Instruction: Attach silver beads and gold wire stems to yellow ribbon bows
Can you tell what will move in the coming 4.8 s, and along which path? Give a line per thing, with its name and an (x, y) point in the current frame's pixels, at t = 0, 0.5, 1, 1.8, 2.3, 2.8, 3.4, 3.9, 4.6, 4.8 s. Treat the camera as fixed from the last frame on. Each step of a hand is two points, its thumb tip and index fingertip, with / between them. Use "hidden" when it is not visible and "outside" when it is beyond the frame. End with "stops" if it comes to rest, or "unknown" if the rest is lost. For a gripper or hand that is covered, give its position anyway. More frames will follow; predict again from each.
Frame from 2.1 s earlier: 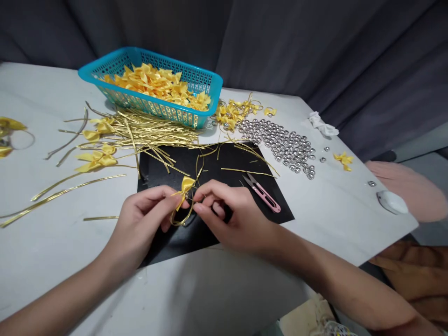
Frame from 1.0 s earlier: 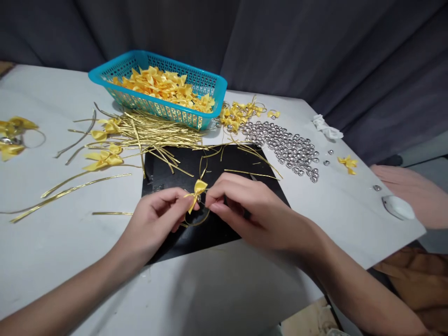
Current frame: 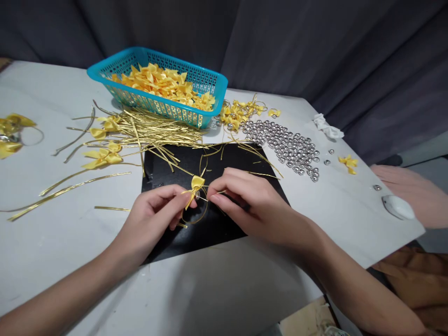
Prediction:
yellow ribbon bow with silver bead and gold cord: (196, 188) (201, 197) (208, 218) (201, 212) (195, 205) (202, 202) (202, 199) (202, 198) (206, 204) (208, 204)
left hand: (192, 192)/(190, 211) (196, 202)/(192, 221) (207, 216)/(197, 238) (206, 208)/(197, 226) (198, 202)/(189, 219) (202, 206)/(188, 223) (203, 203)/(188, 222) (203, 204)/(188, 221) (203, 208)/(198, 225) (205, 211)/(197, 229)
right hand: (215, 196)/(210, 205) (204, 212)/(205, 217) (205, 209)/(209, 218) (198, 198)/(201, 206) (187, 185)/(189, 194) (179, 144)/(188, 156) (198, 139)/(218, 147) (203, 131)/(209, 134) (216, 153)/(221, 163) (227, 154)/(234, 165)

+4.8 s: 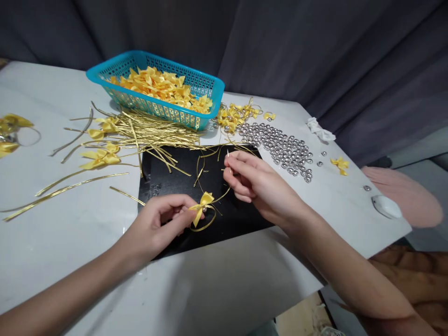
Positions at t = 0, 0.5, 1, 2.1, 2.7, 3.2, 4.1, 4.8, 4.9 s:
yellow ribbon bow with silver bead and gold cord: (204, 203) (203, 203) (203, 196) (200, 198) (201, 195) (199, 197) (202, 195) stops
left hand: (202, 210)/(194, 227) (202, 204)/(200, 224) (200, 201)/(196, 219) (200, 200)/(197, 217) (202, 202)/(195, 216) (197, 202)/(197, 215) (198, 197)/(195, 214) stops
right hand: (224, 155)/(230, 165) (199, 195)/(210, 199) (205, 202)/(216, 203) (203, 192)/(213, 190) (219, 180)/(212, 188) (196, 205)/(203, 211) (195, 206)/(202, 219) (195, 208)/(201, 226) (194, 207)/(199, 225)

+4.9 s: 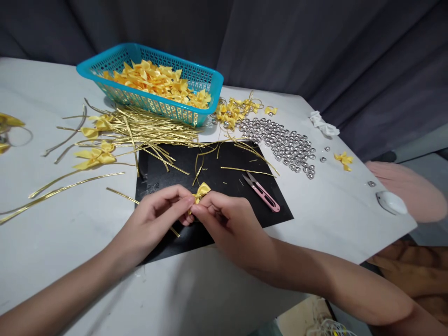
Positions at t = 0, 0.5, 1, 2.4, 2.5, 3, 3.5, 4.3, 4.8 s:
yellow ribbon bow with silver bead and gold cord: (201, 193) (199, 199) (200, 198) (194, 188) (195, 189) (196, 192) (193, 214) (204, 205) (206, 212)
left hand: (196, 197)/(194, 215) (195, 200)/(195, 220) (194, 197)/(192, 217) (192, 193)/(187, 212) (192, 193)/(188, 212) (194, 196)/(190, 213) (206, 215)/(202, 224) (204, 209)/(196, 225) (207, 221)/(199, 231)
right hand: (192, 208)/(198, 226) (199, 199)/(201, 222) (192, 207)/(196, 227) (204, 200)/(202, 201) (204, 201)/(201, 201) (210, 200)/(210, 208) unknown

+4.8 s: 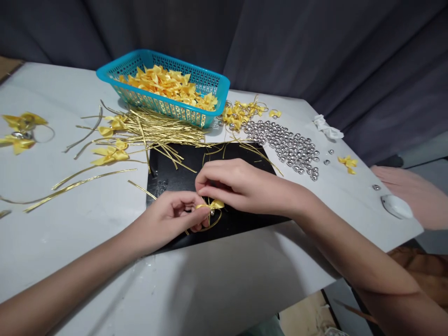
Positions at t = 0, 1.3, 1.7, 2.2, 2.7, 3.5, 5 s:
yellow ribbon bow with silver bead and gold cord: (214, 206) (210, 202) (209, 201) (208, 217) (210, 205) (210, 199) (211, 200)
left hand: (215, 215)/(206, 225) (210, 204)/(204, 219) (208, 202)/(201, 219) (215, 221)/(202, 230) (211, 208)/(204, 222) (208, 203)/(204, 218) (211, 209)/(204, 220)
right hand: (202, 190)/(203, 199) (218, 218)/(210, 224) (220, 216)/(211, 219) (214, 203)/(211, 209) (214, 193)/(216, 203) (215, 217)/(205, 216) (211, 226)/(217, 239)

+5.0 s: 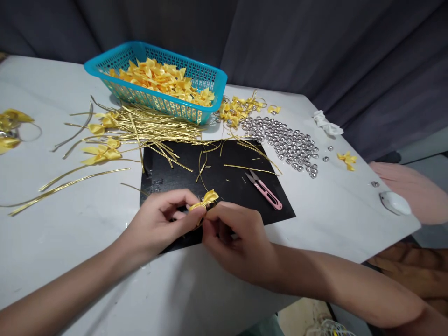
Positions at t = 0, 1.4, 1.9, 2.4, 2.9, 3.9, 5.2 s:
yellow ribbon bow with silver bead and gold cord: (206, 200) (204, 201) (203, 210) (201, 208) (203, 200) (203, 201) (204, 204)
right hand: (207, 227)/(213, 241) (202, 212)/(209, 198) (196, 196)/(199, 201) (190, 190)/(194, 197) (190, 172)/(195, 177) (203, 144)/(212, 151) (205, 147)/(210, 156)

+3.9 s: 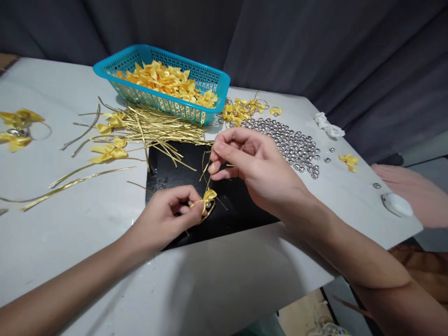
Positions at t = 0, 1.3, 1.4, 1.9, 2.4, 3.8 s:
left hand: (207, 207)/(197, 218) (205, 205)/(197, 221) (205, 204)/(198, 221) (206, 209)/(195, 221) (200, 200)/(183, 220) (208, 205)/(191, 222)
right hand: (209, 144)/(218, 151) (210, 147)/(215, 155) (212, 145)/(217, 151) (219, 143)/(229, 146) (226, 135)/(232, 137) (234, 134)/(238, 129)

